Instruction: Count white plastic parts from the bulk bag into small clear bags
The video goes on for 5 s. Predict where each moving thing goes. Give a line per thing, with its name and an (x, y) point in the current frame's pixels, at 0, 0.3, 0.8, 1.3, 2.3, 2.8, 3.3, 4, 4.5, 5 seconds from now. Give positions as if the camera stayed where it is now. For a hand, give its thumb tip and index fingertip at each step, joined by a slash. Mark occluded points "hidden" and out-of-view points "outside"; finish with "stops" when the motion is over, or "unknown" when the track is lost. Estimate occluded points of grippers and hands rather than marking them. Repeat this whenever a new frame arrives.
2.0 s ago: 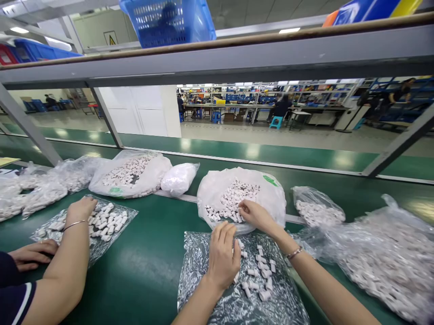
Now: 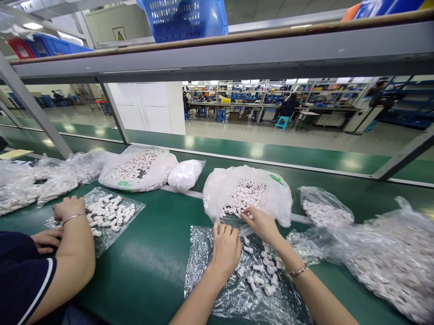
right hand: (242, 214)/(244, 216) (240, 214)/(242, 216) (249, 248)/(244, 248) (249, 212)/(251, 213) (260, 199)/(255, 203) (251, 208)/(251, 213) (254, 251)/(249, 253) (248, 208)/(247, 210) (240, 215)/(241, 214) (237, 215)/(235, 209)

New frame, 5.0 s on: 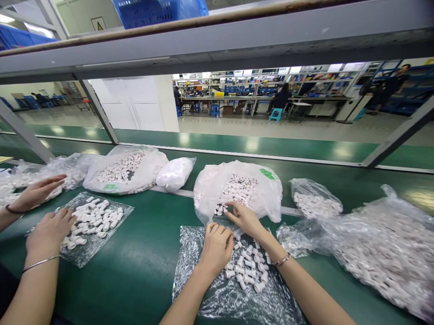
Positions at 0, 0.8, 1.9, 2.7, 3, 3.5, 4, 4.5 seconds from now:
right hand: (227, 212)/(226, 206) (234, 204)/(234, 207) (229, 211)/(228, 214) (242, 209)/(240, 206) (239, 205)/(241, 208) (247, 198)/(251, 201) (249, 193)/(246, 197) (250, 192)/(245, 198)

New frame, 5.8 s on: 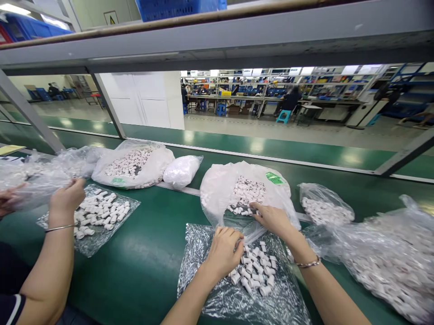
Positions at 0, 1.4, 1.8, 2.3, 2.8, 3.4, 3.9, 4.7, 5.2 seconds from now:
right hand: (256, 214)/(252, 207) (248, 215)/(247, 216) (254, 202)/(248, 205) (240, 209)/(244, 213) (231, 212)/(240, 214) (255, 195)/(258, 196) (263, 194)/(268, 204) (242, 259)/(243, 253) (260, 227)/(257, 224)

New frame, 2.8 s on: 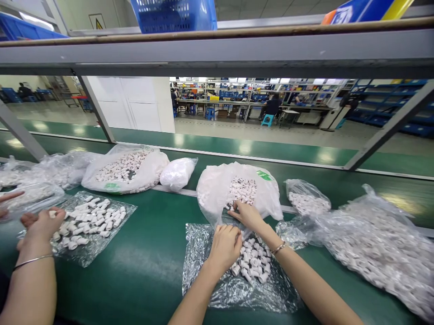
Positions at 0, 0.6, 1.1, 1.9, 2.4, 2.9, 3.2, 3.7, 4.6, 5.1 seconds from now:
right hand: (228, 209)/(236, 210) (248, 192)/(251, 193) (256, 190)/(260, 200) (241, 251)/(241, 246) (255, 220)/(253, 218) (256, 202)/(256, 203) (255, 205)/(251, 204) (260, 187)/(254, 196) (248, 196)/(248, 198) (247, 191)/(251, 199)

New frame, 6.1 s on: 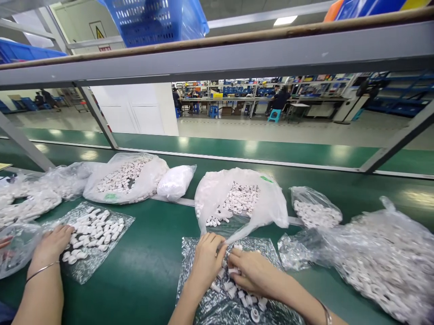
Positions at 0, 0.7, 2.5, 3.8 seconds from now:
left hand: (224, 244)/(227, 245) (223, 238)/(230, 234) (213, 226)/(216, 221) (206, 222)/(208, 213)
right hand: (236, 274)/(233, 270) (250, 216)/(250, 216) (251, 194)/(246, 199) (220, 256)/(216, 254)

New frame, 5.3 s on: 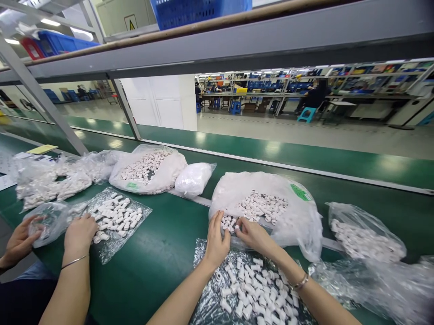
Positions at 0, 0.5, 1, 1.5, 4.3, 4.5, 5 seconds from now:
left hand: (225, 229)/(224, 212) (225, 228)/(225, 213) (225, 228)/(226, 214) (225, 228)/(227, 214) (194, 235)/(196, 226) (183, 235)/(186, 229) (183, 234)/(186, 228)
right hand: (238, 228)/(239, 229) (250, 225)/(250, 223) (273, 207)/(264, 211) (252, 222)/(251, 222) (240, 232)/(240, 231) (232, 231)/(231, 226) unknown

